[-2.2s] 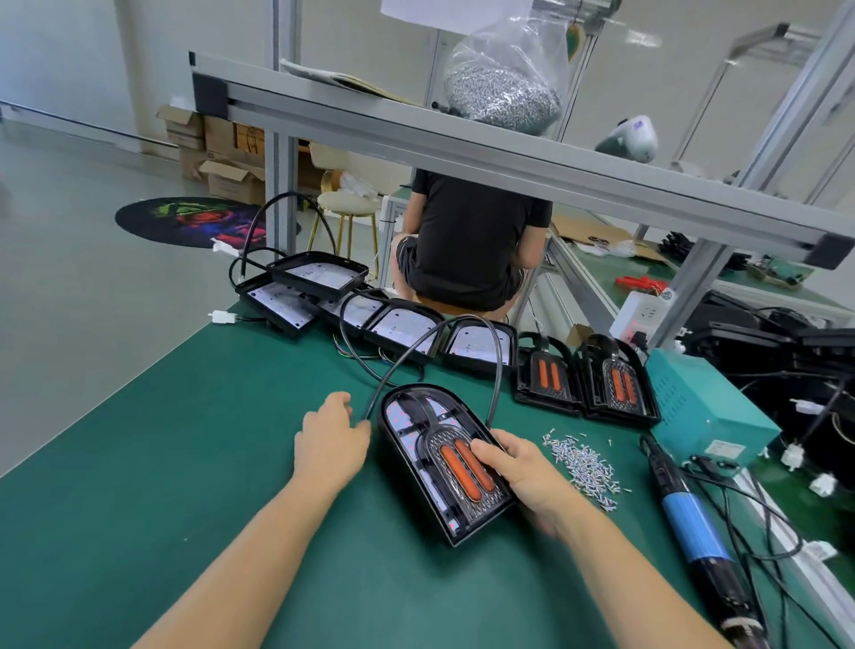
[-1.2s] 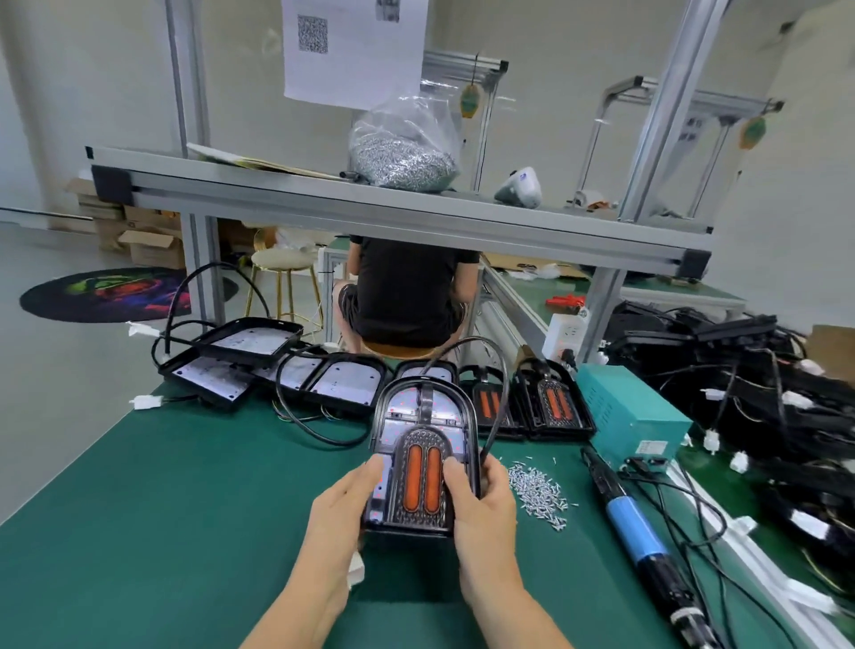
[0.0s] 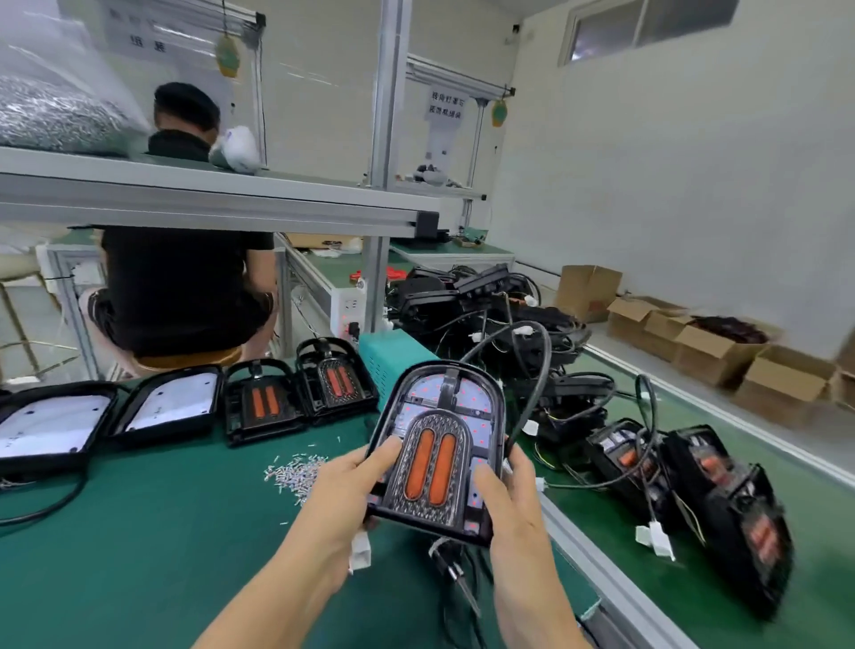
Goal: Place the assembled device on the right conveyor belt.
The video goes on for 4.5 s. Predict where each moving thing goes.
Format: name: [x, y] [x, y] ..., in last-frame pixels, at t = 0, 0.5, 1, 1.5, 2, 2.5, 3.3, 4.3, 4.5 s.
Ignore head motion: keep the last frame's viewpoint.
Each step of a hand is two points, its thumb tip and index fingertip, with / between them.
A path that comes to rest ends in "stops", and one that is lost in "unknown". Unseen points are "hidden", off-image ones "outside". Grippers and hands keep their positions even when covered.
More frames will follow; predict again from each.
assembled black lamp with orange strips and cable: [438, 448] [559, 427] [603, 397] [638, 392] [630, 409] [624, 417] [628, 422] hidden hidden
left hand: [398, 435]/[417, 462] [519, 408]/[521, 437] [554, 390]/[555, 410] [590, 431]/[570, 391] [590, 468]/[617, 414] [591, 477]/[606, 423] [520, 466]/[518, 406] [167, 537]/[154, 477] [79, 573]/[58, 516]
right hand: [474, 461]/[492, 428] [587, 438]/[581, 420] [632, 405]/[634, 396] [682, 402]/[699, 402] [654, 413]/[704, 390] [617, 423]/[619, 424] [517, 392]/[518, 387] [192, 509]/[205, 462] [137, 545]/[150, 490]

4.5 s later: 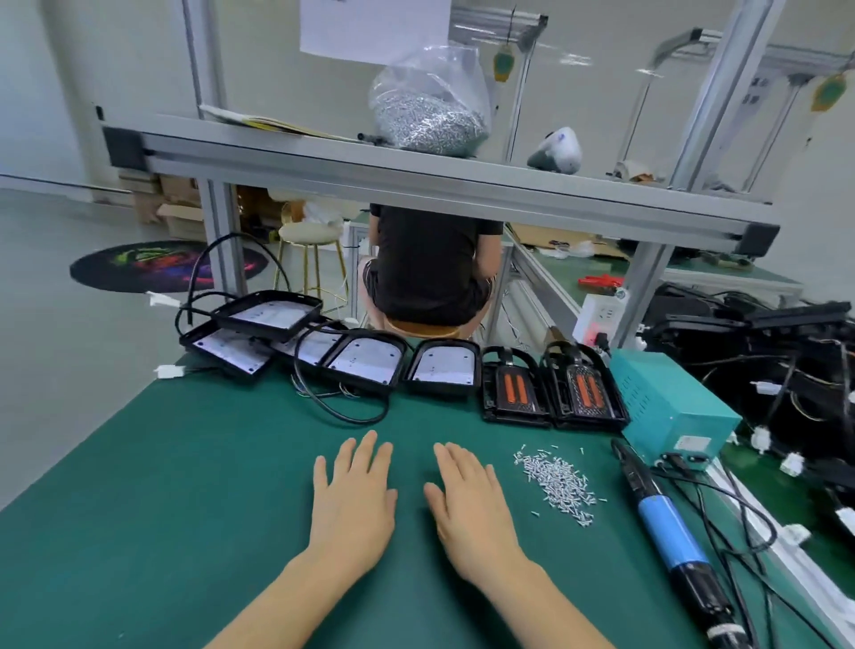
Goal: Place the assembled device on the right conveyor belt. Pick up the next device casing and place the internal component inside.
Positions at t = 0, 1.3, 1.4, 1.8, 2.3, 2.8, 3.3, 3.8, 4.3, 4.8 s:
black casing with white LED board and cable: [269, 313] [277, 295] [281, 292] [338, 402] [396, 508] [399, 550] [397, 554] [391, 564] [417, 565] [399, 521]
left hand: [392, 478]/[383, 430] [257, 333]/[277, 321] [268, 333]/[286, 320] [353, 462]/[369, 456] [360, 484]/[361, 461] [376, 392]/[371, 398] [339, 376]/[341, 357] [310, 400]/[295, 379] [178, 438]/[218, 406] [256, 430]/[259, 411]
right hand: [429, 477]/[437, 435] [407, 485]/[409, 446] [408, 484]/[409, 447] [401, 471]/[398, 444] [435, 496]/[408, 463] [428, 513]/[393, 485] [426, 511]/[392, 488] [425, 510]/[390, 488] [431, 509]/[425, 500] [430, 489]/[428, 479]

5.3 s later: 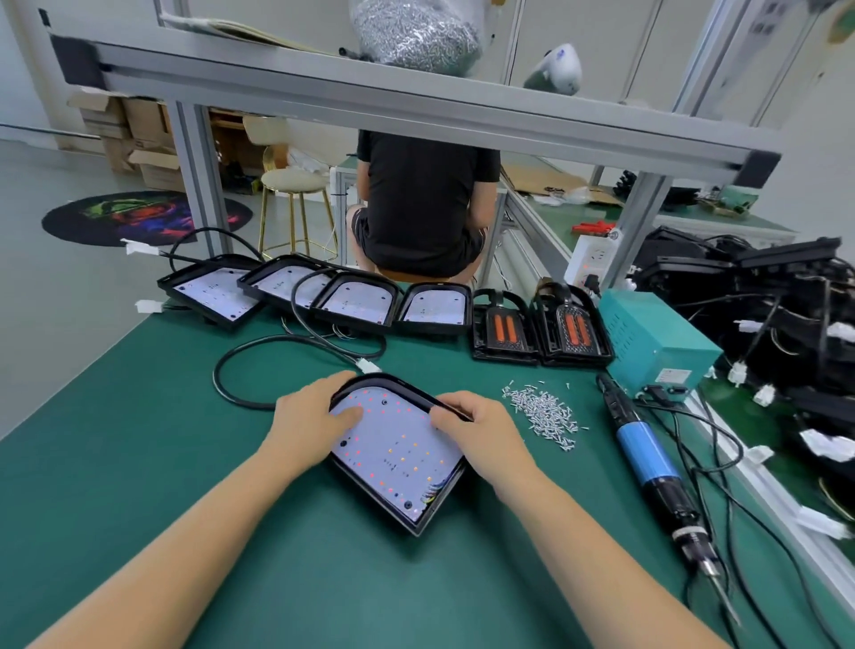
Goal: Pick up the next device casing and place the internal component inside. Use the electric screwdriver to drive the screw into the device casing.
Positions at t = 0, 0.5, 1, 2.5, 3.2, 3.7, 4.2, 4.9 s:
black insert frame with two orange strips: [574, 327] [574, 327] [575, 325] [399, 395] [409, 439] stops
blue and black electric screwdriver: [648, 454] [648, 454] [648, 454] [648, 454] [648, 454] [648, 454] [638, 430] [639, 442]
left hand: [356, 405]/[360, 374] [357, 410]/[359, 378] [330, 401]/[334, 383] [296, 358]/[338, 386] [334, 395]/[347, 387] [345, 377]/[369, 372] [530, 407]/[534, 408] [511, 412]/[532, 426]
right hand: [432, 409]/[426, 407] [481, 399]/[471, 413] [542, 354]/[540, 331] [443, 451]/[425, 435] [419, 505]/[422, 512] [406, 510]/[396, 502] [597, 431]/[614, 396] [611, 442]/[641, 411]

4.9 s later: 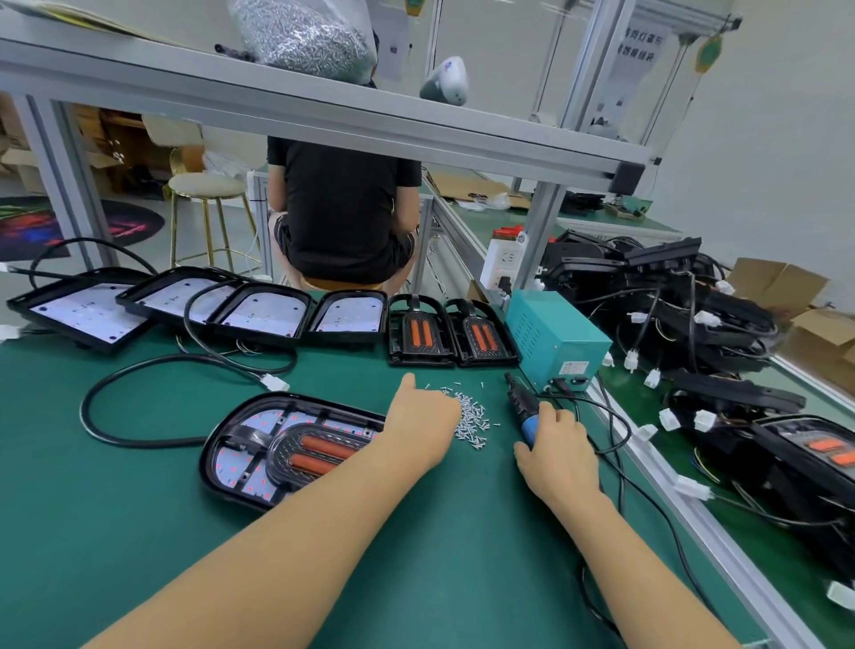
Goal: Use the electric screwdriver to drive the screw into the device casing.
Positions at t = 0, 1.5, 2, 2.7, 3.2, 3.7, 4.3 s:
black casing with white LED board and cable: [297, 455] [297, 455] [297, 455] [297, 455] [315, 465] [308, 469] [307, 468]
blue and black electric screwdriver: [540, 434] [480, 305] [443, 313] [449, 338] [403, 322] [345, 320] [323, 317]
small silver screw: hidden [309, 417] [287, 426] [291, 422] [283, 411] [268, 409] [257, 418]
left hand: [421, 416]/[439, 429] [299, 431]/[309, 430] [287, 435]/[300, 435] [294, 424]/[303, 417] [239, 403]/[218, 458] [248, 417]/[224, 428] [246, 416]/[227, 424]
right hand: [519, 436]/[544, 404] [453, 263]/[469, 239] [413, 272]/[430, 247] [430, 301]/[453, 281] [390, 297]/[412, 274] [343, 295]/[364, 277] [326, 298]/[341, 274]

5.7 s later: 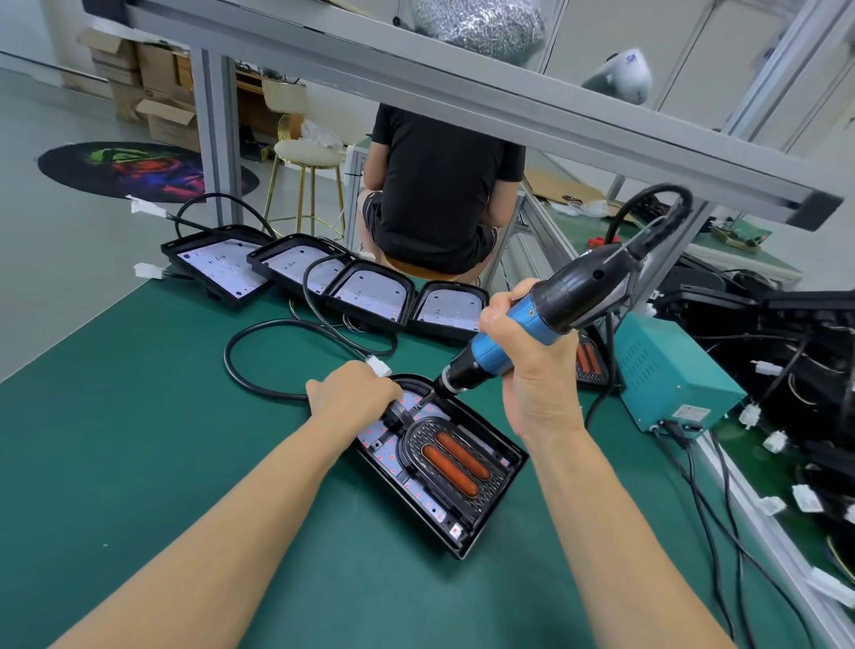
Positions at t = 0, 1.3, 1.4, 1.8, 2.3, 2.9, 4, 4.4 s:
blue and black electric screwdriver: [518, 333] [745, 435] [755, 441] [778, 459] [779, 466] [796, 448] [713, 410] [688, 421]
small silver screw: hidden hidden hidden hidden hidden [511, 406] [486, 415] [515, 448]
left hand: [387, 395]/[368, 390] [506, 372]/[509, 371] [534, 386]/[542, 390] [524, 428]/[520, 416] [518, 406]/[533, 413] [506, 418]/[515, 405] [478, 422]/[490, 420] [478, 427]/[481, 441]
right hand: [476, 318]/[508, 310] [718, 389]/[783, 384] [729, 395]/[791, 390] [747, 411]/[812, 406] [756, 417]/[815, 413] [765, 399]/[824, 393] [679, 359]/[728, 348] [657, 382]/[699, 365]

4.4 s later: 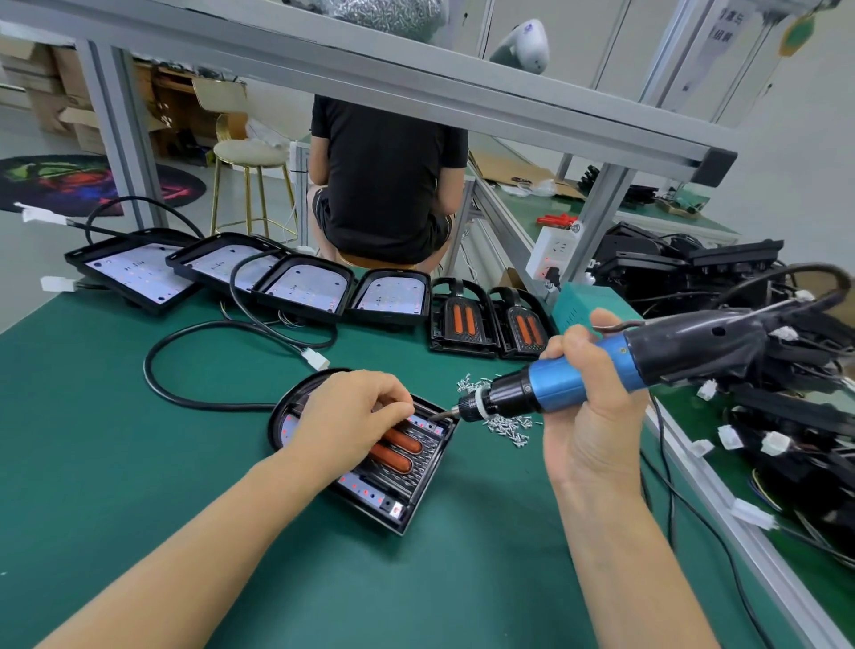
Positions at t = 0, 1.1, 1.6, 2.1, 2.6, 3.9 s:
blue and black electric screwdriver: [588, 372] [570, 376] [670, 392] [684, 416] [727, 401] [530, 360]
small silver screw: hidden hidden hidden hidden [493, 394] [354, 422]
left hand: [408, 405]/[411, 419] [420, 413]/[418, 423] [492, 389]/[489, 392] [474, 423]/[474, 412] [489, 396]/[488, 403] [325, 404]/[325, 412]
right hand: [558, 338]/[595, 318] [539, 343]/[574, 338] [648, 350]/[684, 346] [666, 373]/[707, 371] [701, 350]/[747, 355] [497, 320]/[531, 307]

